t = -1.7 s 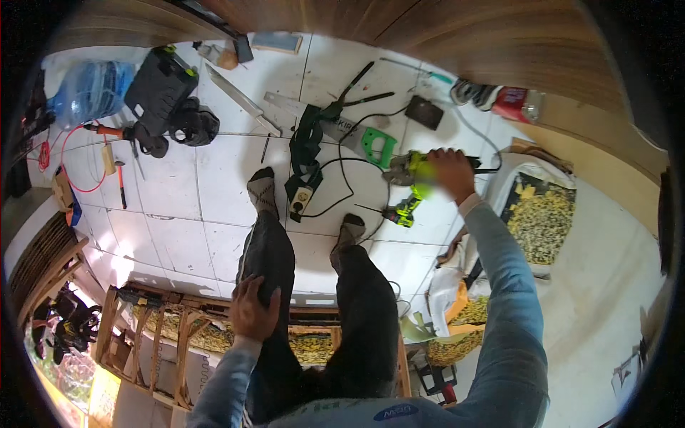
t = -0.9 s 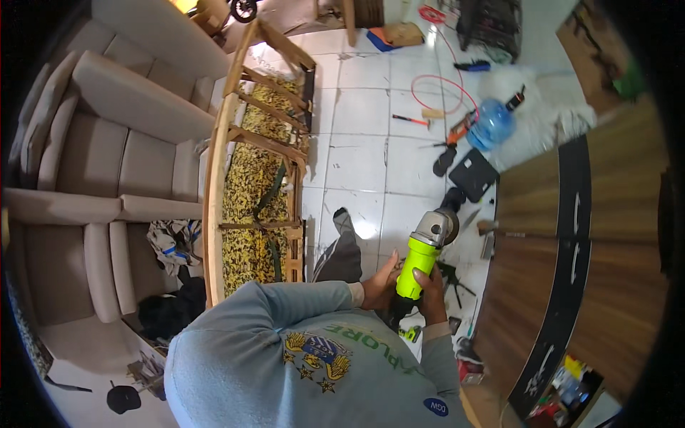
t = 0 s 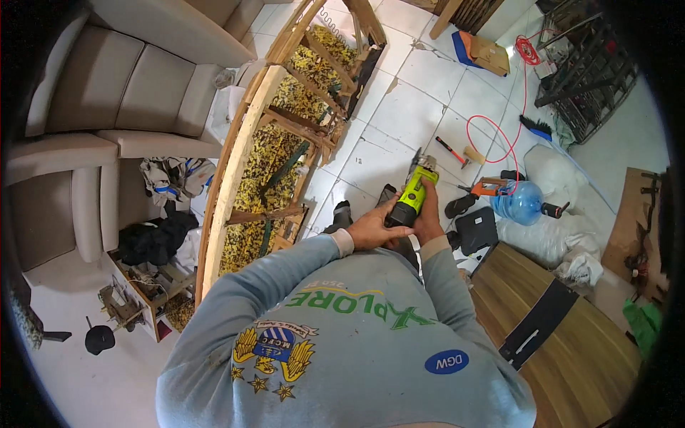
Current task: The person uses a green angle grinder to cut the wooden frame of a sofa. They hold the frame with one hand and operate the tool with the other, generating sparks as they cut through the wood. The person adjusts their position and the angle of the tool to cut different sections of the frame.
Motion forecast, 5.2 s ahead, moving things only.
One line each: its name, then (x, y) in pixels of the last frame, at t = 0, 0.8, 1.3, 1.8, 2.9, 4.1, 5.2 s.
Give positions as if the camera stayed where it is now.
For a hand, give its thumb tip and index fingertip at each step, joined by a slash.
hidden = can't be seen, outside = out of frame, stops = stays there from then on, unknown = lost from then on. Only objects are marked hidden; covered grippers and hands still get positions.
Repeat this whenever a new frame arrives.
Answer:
green angle grinder: (413, 193) (394, 145) (335, 128) (296, 113) (304, 117) (329, 128) (344, 140)
left hand: (411, 232)/(399, 193) (380, 190)/(375, 156) (264, 102)/(246, 95) (248, 108)/(246, 105) (248, 108)/(244, 107) (246, 108)/(242, 107) (225, 104)/(228, 104)
right hand: (425, 177)/(412, 182) (386, 135)/(386, 139) (324, 125)/(327, 129) (281, 113)/(291, 116) (291, 114)/(300, 119) (317, 126)/(327, 133) (335, 140)/(345, 144)

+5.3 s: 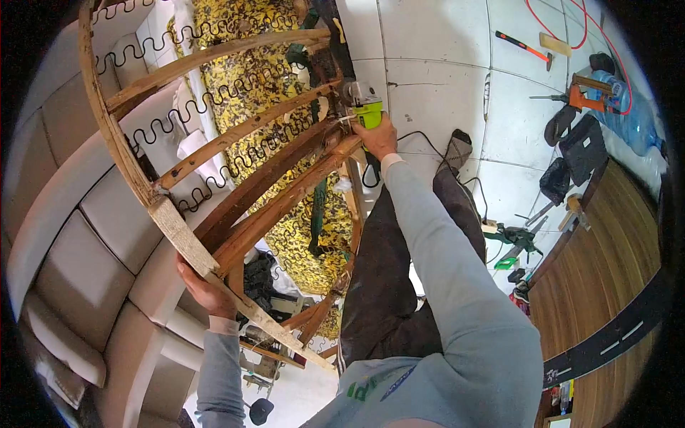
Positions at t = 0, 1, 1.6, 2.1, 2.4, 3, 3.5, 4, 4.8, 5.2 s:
green angle grinder: (367, 114) (344, 124) (336, 130) (329, 136) (321, 140) (303, 154) (286, 161) (257, 179) (286, 161) (282, 166)
left hand: (180, 267)/(183, 245) (183, 258)/(185, 236) (186, 254)/(187, 234) (190, 250)/(190, 232) (192, 248)/(192, 230) (193, 247)/(194, 227) stops
right hand: (354, 124)/(373, 116) (331, 138)/(347, 124) (321, 145)/(340, 130) (312, 153)/(332, 134) (306, 159)/(326, 137) (287, 172)/(309, 149) (274, 185)/(292, 156) (247, 204)/(263, 169) (272, 187)/(289, 155) (271, 188)/(290, 159)

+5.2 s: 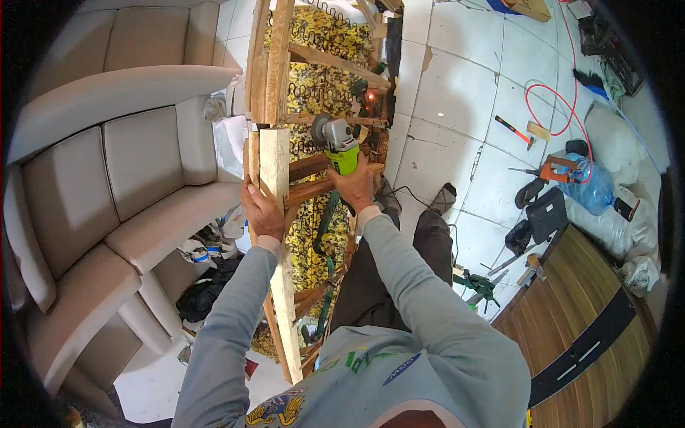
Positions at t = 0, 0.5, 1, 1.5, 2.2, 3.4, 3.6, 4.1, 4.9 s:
green angle grinder: (342, 156) (339, 155) (345, 155) (357, 155) (349, 155) (353, 157) (353, 159) (364, 155) (368, 155)
right hand: (330, 168)/(349, 155) (328, 167)/(347, 153) (332, 166)/(351, 153) (342, 165)/(359, 156) (333, 165)/(352, 156) (339, 162)/(354, 158) (342, 162)/(357, 157) (350, 162)/(366, 156) (352, 162)/(368, 157)

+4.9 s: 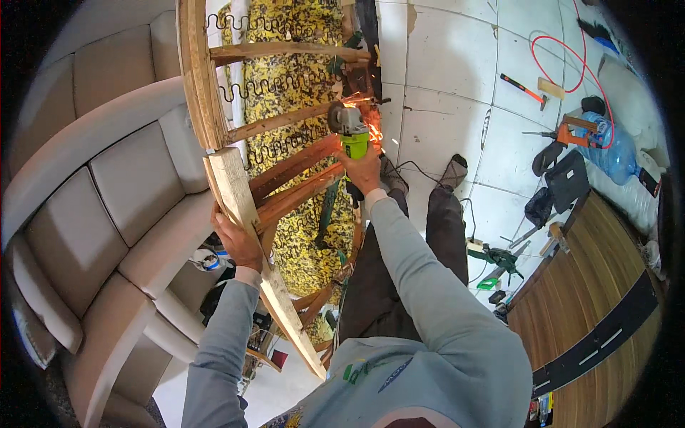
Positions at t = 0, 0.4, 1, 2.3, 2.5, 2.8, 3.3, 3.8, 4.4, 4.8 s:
green angle grinder: (354, 142) (360, 140) (361, 138) (373, 137) (377, 134) (377, 134) (378, 132) stops
left hand: (218, 217)/(220, 201) (217, 217)/(219, 201) (214, 221)/(218, 204) (209, 225)/(215, 207) stops
right hand: (337, 154)/(356, 144) (342, 151)/(360, 142) (348, 148)/(361, 141) (360, 142)/(374, 138) (362, 139)/(375, 137) (364, 138)/(377, 138) (365, 137)/(377, 136) stops

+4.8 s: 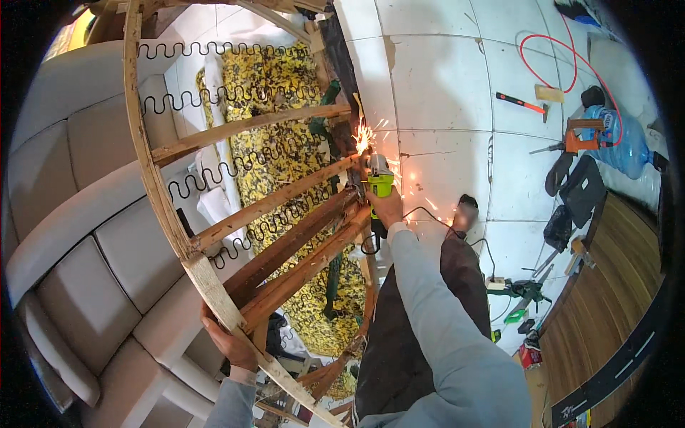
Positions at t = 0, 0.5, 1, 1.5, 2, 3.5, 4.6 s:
green angle grinder: (380, 184) (381, 183) (381, 182) (388, 185) (384, 182) (402, 186) (474, 185)
left hand: (203, 320)/(208, 297) (199, 321)/(205, 296) (198, 323)/(204, 299) (198, 321)/(206, 298) (200, 322)/(206, 300) (202, 323)/(208, 300) (354, 76)/(348, 77)
right hand: (368, 193)/(382, 190) (368, 191)/(379, 189) (368, 191)/(381, 189) (374, 191)/(385, 190) (373, 190)/(381, 187) (391, 186)/(394, 188) (463, 186)/(462, 190)

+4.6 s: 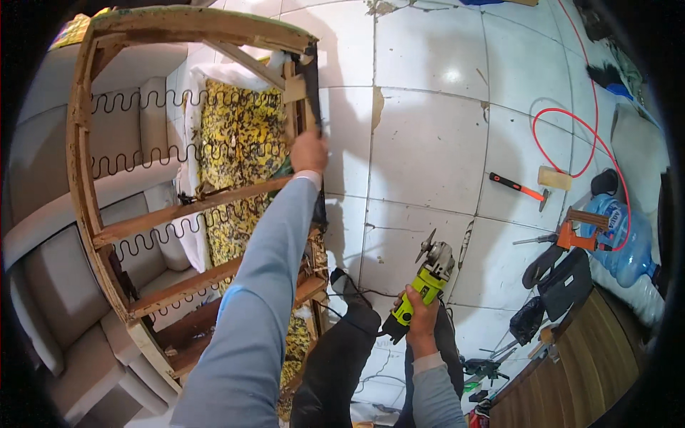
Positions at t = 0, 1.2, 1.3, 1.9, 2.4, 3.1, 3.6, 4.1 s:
green angle grinder: (424, 287) (384, 283) (377, 283) (335, 258) (308, 278) (260, 302) (218, 317) (214, 310)
left hand: (324, 134)/(318, 134) (132, 210)/(110, 182) (102, 240)/(79, 212) (137, 334)/(154, 320) (137, 331)/(156, 315) (146, 323)/(165, 306) (153, 317)/(168, 301) (151, 318)/(167, 301)
right hand: (409, 287)/(410, 288) (371, 284)/(372, 285) (362, 286)/(364, 286) (319, 267)/(335, 263) (292, 286)/(309, 275) (245, 315)/(264, 298) (210, 330)/(223, 310) (214, 327)/(216, 302)

